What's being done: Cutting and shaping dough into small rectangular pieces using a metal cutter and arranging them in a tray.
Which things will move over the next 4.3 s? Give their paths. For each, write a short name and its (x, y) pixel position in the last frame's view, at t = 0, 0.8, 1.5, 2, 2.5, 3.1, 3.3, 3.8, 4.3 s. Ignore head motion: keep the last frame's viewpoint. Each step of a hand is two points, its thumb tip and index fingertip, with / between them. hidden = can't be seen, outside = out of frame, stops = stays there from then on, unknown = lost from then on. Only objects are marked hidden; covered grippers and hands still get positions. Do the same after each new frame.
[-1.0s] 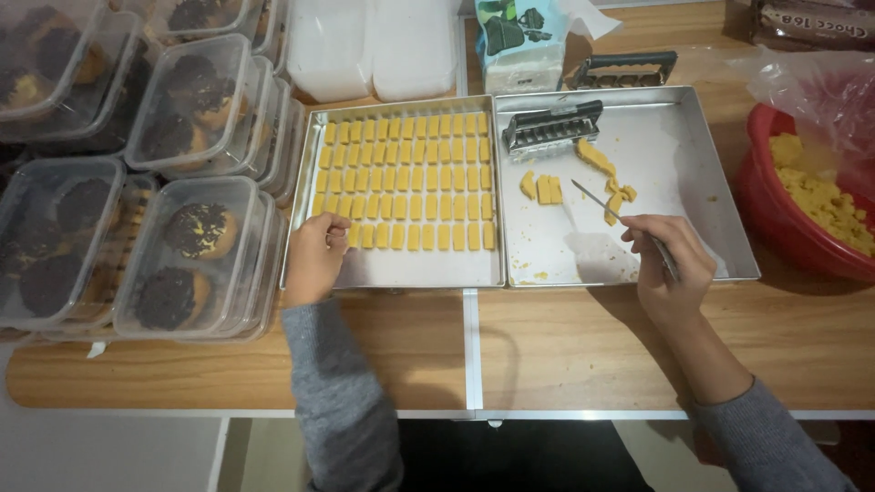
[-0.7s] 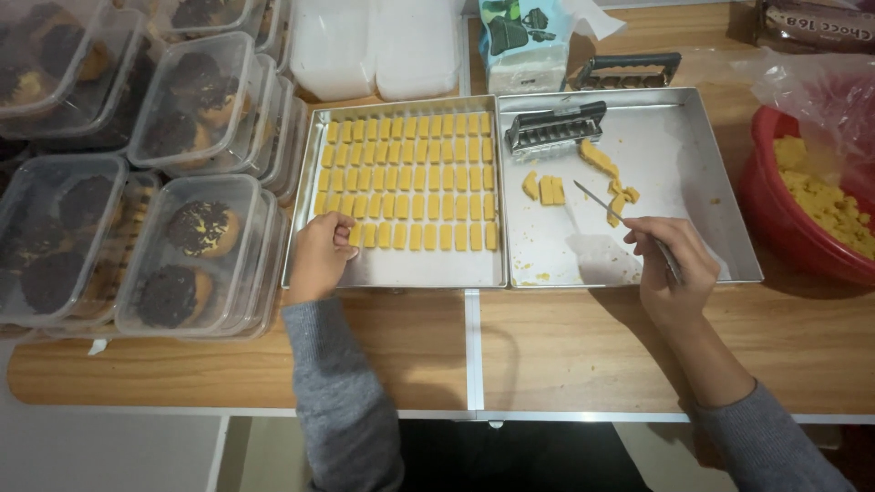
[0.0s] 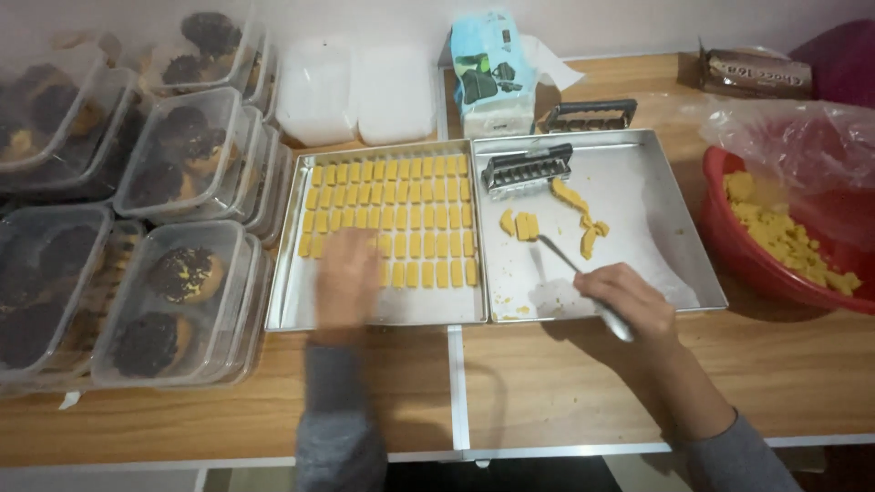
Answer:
metal table knife: (582, 283) (558, 289) (568, 282) (558, 281) (552, 265) (541, 289) (530, 298) (564, 284) (537, 298)
rectangular yellow dough piece: (532, 225) (532, 225) (531, 223) (533, 223) (533, 217) (509, 222) (492, 230) (489, 235) (503, 250)
left hand: (377, 253)/(376, 236) (521, 317)/(520, 315) (512, 314)/(515, 317) (516, 315)/(515, 318) (510, 312)/(514, 318) (486, 233)/(490, 223) (503, 233)/(498, 244) (488, 234)/(483, 214) (508, 249)/(494, 234)
right hand: (561, 311)/(573, 288) (537, 312)/(540, 300) (548, 307)/(555, 288) (543, 303)/(540, 284) (550, 312)/(544, 263) (551, 327)/(538, 311) (546, 349)/(530, 324) (578, 325)/(568, 309) (549, 358)/(541, 328)

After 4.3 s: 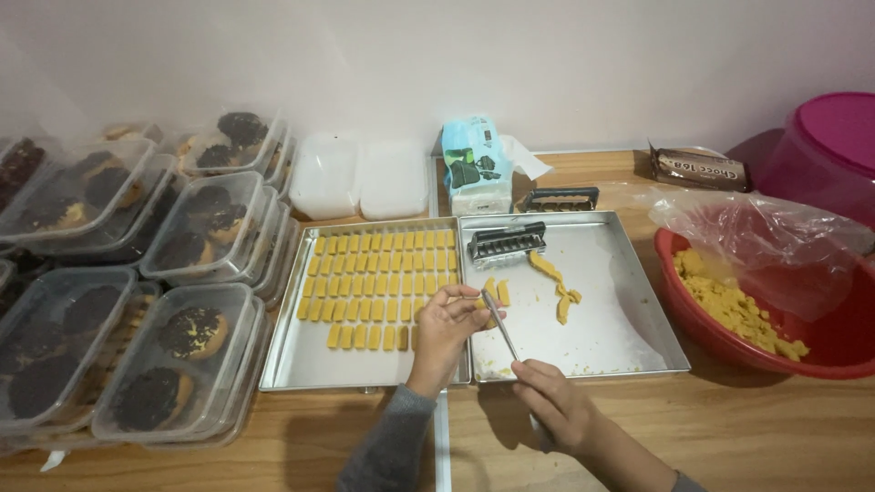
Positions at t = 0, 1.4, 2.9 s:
metal table knife: (515, 355) (567, 335) (560, 324)
rectangular yellow dough piece: (485, 312) (502, 318) (491, 318)
left hand: (488, 310)/(477, 296) (509, 329)/(504, 303) (497, 317)/(475, 285)
right hand: (528, 413)/(519, 384) (596, 329)/(595, 330) (582, 334)/(581, 334)

